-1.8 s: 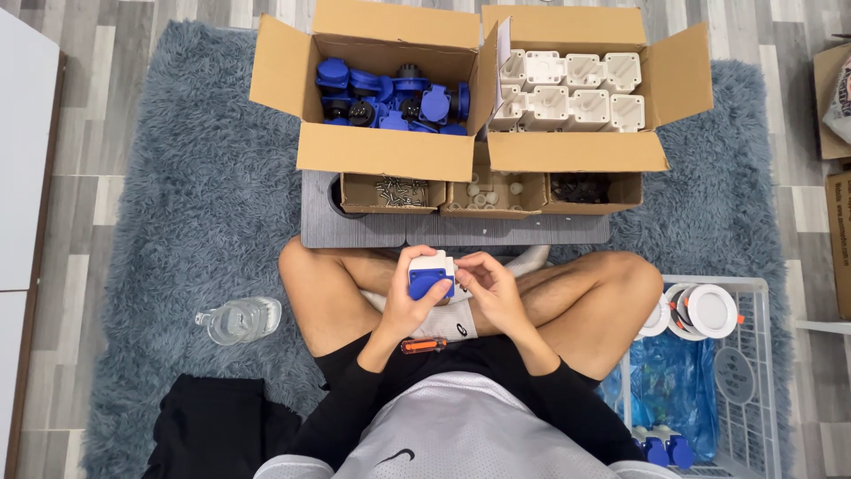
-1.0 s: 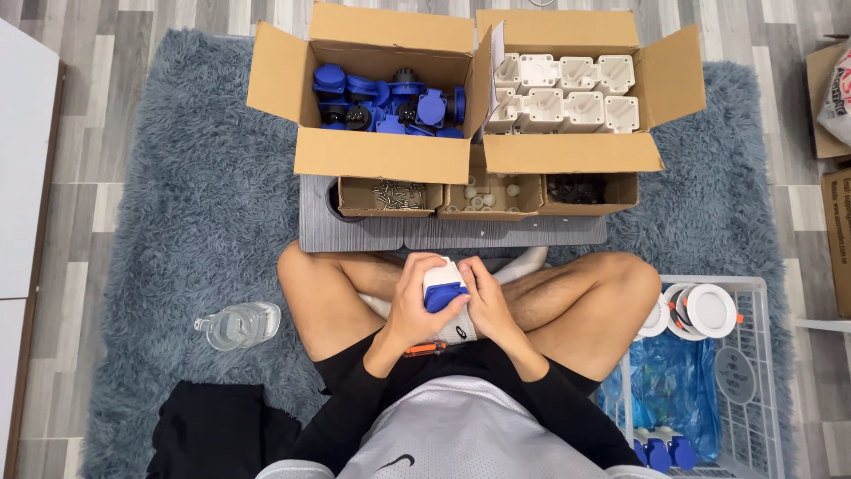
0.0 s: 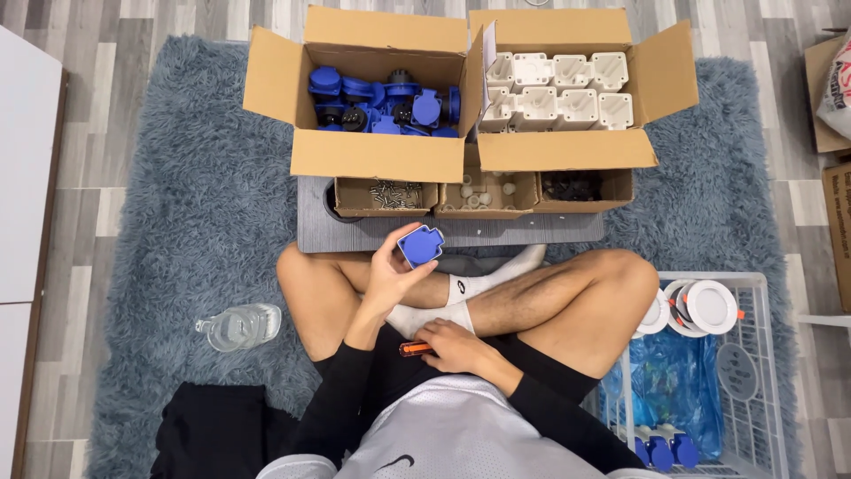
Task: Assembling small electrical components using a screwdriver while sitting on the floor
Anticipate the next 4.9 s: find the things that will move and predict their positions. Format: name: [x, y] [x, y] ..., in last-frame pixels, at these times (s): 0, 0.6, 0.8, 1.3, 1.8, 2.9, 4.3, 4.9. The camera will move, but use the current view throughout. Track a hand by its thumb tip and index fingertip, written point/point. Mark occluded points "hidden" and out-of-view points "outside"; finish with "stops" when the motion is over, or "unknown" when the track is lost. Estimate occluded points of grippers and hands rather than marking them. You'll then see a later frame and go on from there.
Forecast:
blue and white socket assembly: [420, 246] [423, 240] [424, 243] [427, 241] [438, 242] [444, 243] stops
orange-handled screwdriver: [418, 349] [435, 333] [457, 316] [519, 286] [523, 242] [501, 189] [535, 238] [541, 251]
left hand: [438, 269]/[418, 225] [435, 267]/[419, 222] [443, 270]/[421, 216] [449, 265]/[426, 216] [460, 266]/[436, 219] [467, 264]/[435, 221] [416, 240]/[418, 223] [432, 244]/[431, 231]
right hand: [424, 359]/[419, 342] [436, 346]/[436, 333] [452, 334]/[459, 320] [516, 288]/[536, 255] [533, 239]/[579, 223] [461, 201]/[478, 182] [567, 242]/[597, 226] [562, 247]/[586, 235]

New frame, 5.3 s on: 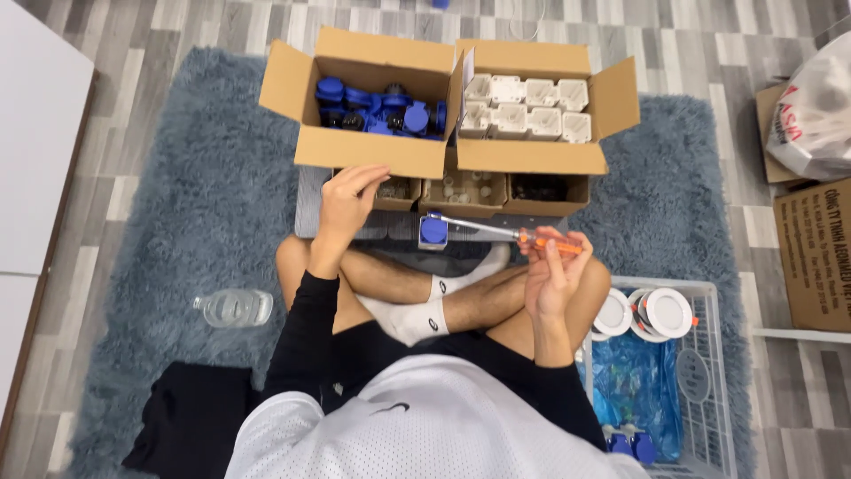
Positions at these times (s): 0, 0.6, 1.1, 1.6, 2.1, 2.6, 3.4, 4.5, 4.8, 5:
orange-handled screwdriver: [529, 238] [525, 232] [520, 229] [519, 227] [530, 218] [535, 181] [485, 166] [462, 170] stops
small metal screw: hidden hidden hidden [418, 214] [425, 223] [431, 216] [444, 203] hidden hidden hidden
left hand: [382, 174]/[392, 173] [373, 174]/[385, 170] [390, 195]/[390, 194] [414, 216]/[413, 212] [424, 226]/[421, 221] [442, 237]/[434, 217] [445, 241]/[434, 215] stops
right hand: [556, 242]/[576, 235] [550, 236]/[571, 229] [546, 231]/[568, 222] [543, 229]/[567, 217] [552, 218]/[583, 200] [541, 186]/[586, 144] [481, 173]/[496, 127] [466, 182]/[448, 127] [459, 179]/[452, 128] [444, 174]/[447, 128]

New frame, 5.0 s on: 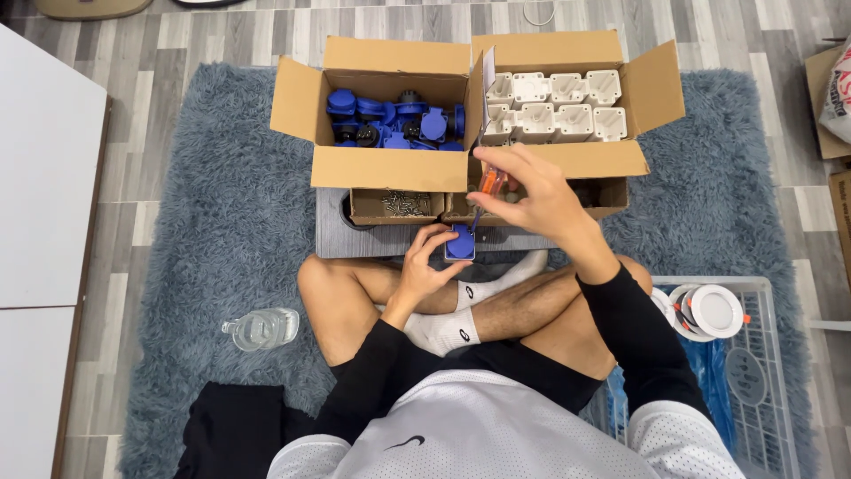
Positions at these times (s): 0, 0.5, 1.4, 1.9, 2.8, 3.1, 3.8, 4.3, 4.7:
right hand: [472, 196]/[474, 150] [505, 206]/[469, 161] [496, 212]/[471, 171] [468, 208]/[472, 160] [468, 201]/[473, 160] [501, 207]/[470, 160] [481, 208]/[467, 166] [474, 207]/[469, 170] [483, 212]/[464, 177]

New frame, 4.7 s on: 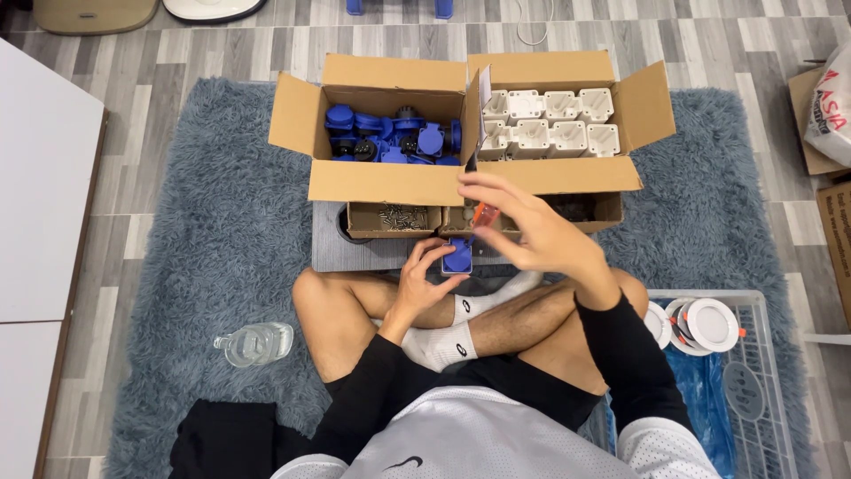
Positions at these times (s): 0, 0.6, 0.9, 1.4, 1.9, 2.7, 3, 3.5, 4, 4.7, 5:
orange-handled screwdriver: [481, 218] [481, 212] [487, 213] [476, 206] [469, 211] [505, 205] [508, 203] [510, 204] [512, 203] [522, 201] [524, 201]
left hand: [466, 276]/[454, 247] [467, 276]/[455, 248] [467, 276]/[455, 248] [461, 275]/[447, 251] [467, 273]/[440, 252] [417, 218]/[415, 208] [415, 218]/[416, 211] [413, 218]/[416, 211] [412, 217]/[415, 213] [403, 216]/[410, 214] [408, 221]/[410, 218]
right hand: [479, 226]/[460, 191] [471, 221]/[471, 180] [478, 220]/[483, 177] [478, 210]/[495, 187] [466, 217]/[479, 195] [518, 207]/[543, 184] [525, 204]/[550, 181] [530, 202]/[555, 180] [531, 201]/[558, 177] [547, 198]/[574, 175] [548, 198]/[576, 176]

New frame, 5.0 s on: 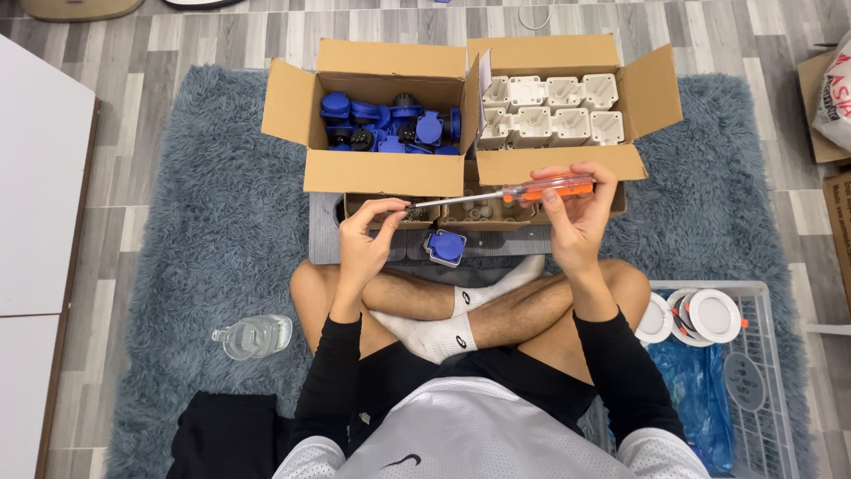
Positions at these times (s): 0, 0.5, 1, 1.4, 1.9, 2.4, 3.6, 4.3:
orange-handled screwdriver: [524, 192] [525, 194] [535, 192] [538, 197] [516, 191] [493, 198] [492, 195] [484, 197]
small metal screw: [408, 208] [409, 212] [425, 230] [466, 242] [462, 230] [458, 233] [458, 228] hidden
left hand: [405, 212]/[407, 209] [404, 217]/[404, 209] [425, 236]/[424, 229] [450, 252]/[446, 234] [459, 270]/[444, 236] [461, 265]/[449, 239] stops
right hand: [549, 189]/[578, 167] [552, 191]/[582, 169] [555, 190]/[588, 147] [549, 194]/[582, 144] [519, 195]/[540, 152] [499, 202]/[500, 156] [499, 206]/[500, 158] [463, 198]/[480, 155]

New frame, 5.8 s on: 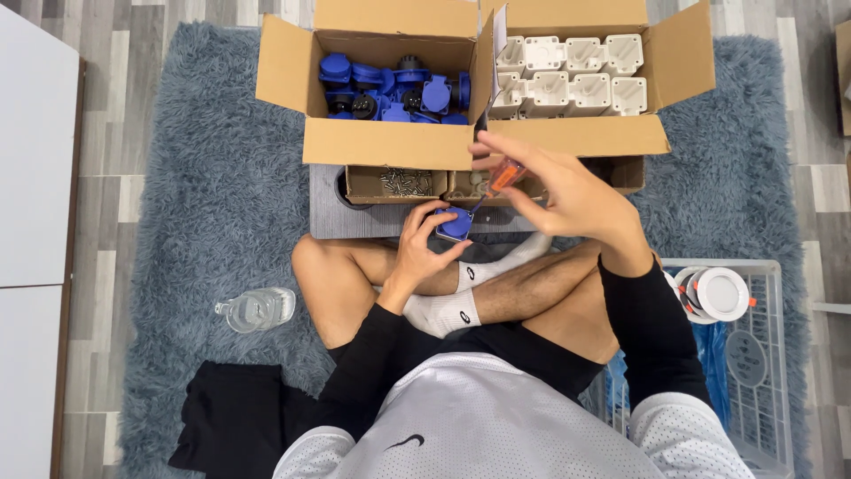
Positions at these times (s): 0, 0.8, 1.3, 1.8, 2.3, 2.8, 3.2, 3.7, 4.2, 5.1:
right hand: [508, 187]/[479, 130] [509, 196]/[477, 141] [474, 183]/[483, 135] [496, 192]/[486, 142] [480, 188]/[481, 144] [485, 194]/[480, 149] [486, 192]/[484, 142] [485, 193]/[482, 150] [500, 199]/[474, 150] [478, 183]/[482, 137]

